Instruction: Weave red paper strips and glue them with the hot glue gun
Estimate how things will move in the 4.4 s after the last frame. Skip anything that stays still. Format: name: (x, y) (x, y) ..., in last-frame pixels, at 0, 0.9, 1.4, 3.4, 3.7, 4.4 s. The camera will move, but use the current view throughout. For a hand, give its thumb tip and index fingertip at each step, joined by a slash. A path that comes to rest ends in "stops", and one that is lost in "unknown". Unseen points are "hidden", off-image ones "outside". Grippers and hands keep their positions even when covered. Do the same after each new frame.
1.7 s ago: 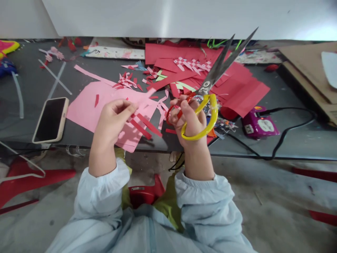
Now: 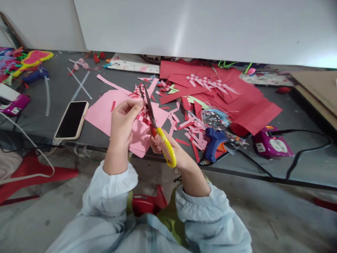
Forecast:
right hand: (154, 137)/(153, 140) (154, 134)/(148, 137) (152, 134)/(146, 136) unknown

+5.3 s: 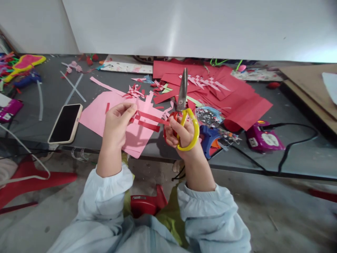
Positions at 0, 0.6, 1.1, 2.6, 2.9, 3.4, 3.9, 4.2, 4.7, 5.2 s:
scissors with yellow and red handles: (181, 108) (185, 106) (186, 105) (194, 104) (196, 104) (194, 104) (201, 103) (194, 104) (188, 104) (194, 103)
woven red and pink paper strip piece: (138, 117) (153, 135) (153, 137) (151, 129) (152, 126) (148, 126) (147, 126) (147, 124) (145, 122) (141, 118)
left hand: (139, 105)/(135, 108) (160, 127)/(156, 128) (161, 133)/(154, 137) (149, 107)/(149, 130) (163, 129)/(151, 132) (160, 129)/(148, 133) (156, 129)/(146, 134) (158, 126)/(144, 132) (155, 122)/(140, 130) (151, 115)/(144, 121)
right hand: (168, 118)/(171, 124) (164, 121)/(173, 118) (164, 121)/(173, 118) (169, 118)/(179, 115) (173, 114)/(180, 116) (170, 119)/(181, 115) (173, 118)/(186, 115) (169, 119)/(181, 115) (166, 120)/(178, 115) (181, 111)/(182, 117)

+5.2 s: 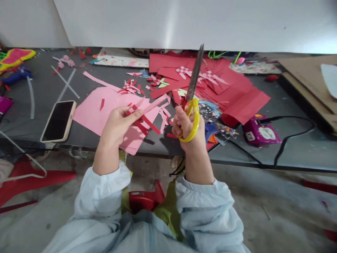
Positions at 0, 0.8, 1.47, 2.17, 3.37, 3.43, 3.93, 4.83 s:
scissors with yellow and red handles: (190, 98) (153, 121) (179, 101) (187, 102) (188, 100) (188, 101) (176, 103) (145, 122)
woven red and pink paper strip piece: (136, 114) (116, 108) (145, 121) (148, 123) (148, 122) (148, 122) (125, 103) (119, 104)
left hand: (145, 111)/(139, 117) (124, 100)/(119, 109) (154, 118)/(148, 128) (153, 118)/(149, 127) (154, 120)/(150, 125) (153, 120)/(149, 124) (125, 97)/(122, 104) (118, 95)/(115, 103)
right hand: (176, 106)/(178, 113) (156, 134)/(150, 135) (156, 118)/(167, 116) (159, 119)/(170, 115) (160, 119)/(170, 113) (160, 118)/(170, 113) (162, 119)/(166, 119) (150, 146)/(142, 138)

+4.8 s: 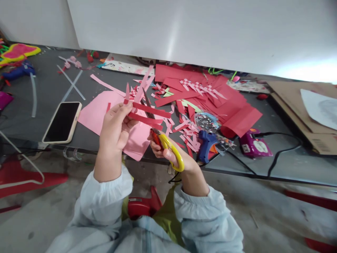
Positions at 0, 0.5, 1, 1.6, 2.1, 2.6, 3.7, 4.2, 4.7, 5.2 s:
scissors with yellow and red handles: (156, 129) (158, 130) (156, 129) (152, 128) (151, 126) (151, 127) (152, 127) (158, 124) (188, 114) (199, 111)
woven red and pink paper strip piece: (133, 110) (139, 117) (138, 117) (140, 117) (140, 117) (140, 117) (140, 118) (141, 118) (143, 117) (156, 121)
left hand: (133, 101)/(129, 108) (146, 115)/(139, 118) (143, 111)/(139, 118) (145, 111)/(141, 119) (144, 111)/(141, 118) (143, 112)/(138, 121) (143, 114)/(137, 122) (144, 114)/(138, 122) (151, 113)/(144, 115) (159, 126)/(155, 124)
right hand: (161, 153)/(151, 144) (162, 150)/(155, 146) (159, 147)/(149, 141) (155, 141)/(143, 139) (154, 137)/(143, 138) (153, 138)/(142, 139) (153, 137)/(149, 143) (158, 132)/(154, 139) (179, 120)/(175, 126) (175, 124)/(184, 122)

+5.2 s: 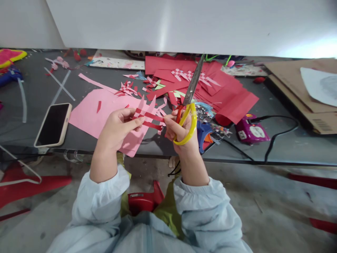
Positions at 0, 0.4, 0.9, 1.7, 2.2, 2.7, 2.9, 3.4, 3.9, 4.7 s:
scissors with yellow and red handles: (187, 101) (188, 101) (192, 99) (183, 101) (186, 100) (179, 102) (167, 108) (151, 120) (146, 123) (142, 124)
woven red and pink paper strip piece: (145, 116) (149, 115) (151, 121) (145, 128) (144, 128) (130, 114) (126, 111) (112, 106) (119, 108) (129, 112)
left hand: (148, 121)/(144, 120) (144, 118)/(147, 111) (136, 127)/(153, 118) (150, 125)/(148, 127) (150, 127)/(147, 130) (133, 101)/(131, 107) (125, 94)/(127, 103) (106, 87)/(109, 98) (120, 93)/(116, 109) (127, 101)/(126, 107)
right hand: (164, 118)/(174, 115) (175, 107)/(178, 116) (167, 112)/(177, 114) (161, 118)/(173, 115) (164, 117)/(174, 113) (167, 110)/(173, 119) (157, 117)/(164, 123) (152, 135)/(147, 132) (149, 146)/(143, 135) (150, 149)/(147, 142)

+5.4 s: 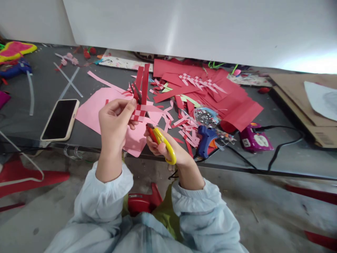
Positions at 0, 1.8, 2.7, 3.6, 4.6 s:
scissors with yellow and red handles: (149, 124) hidden (147, 125) (148, 126) (157, 123)
left hand: (137, 98)/(134, 107) (134, 103)/(133, 106) (131, 103)/(133, 108) (134, 106)/(134, 112) (134, 101)/(133, 107)

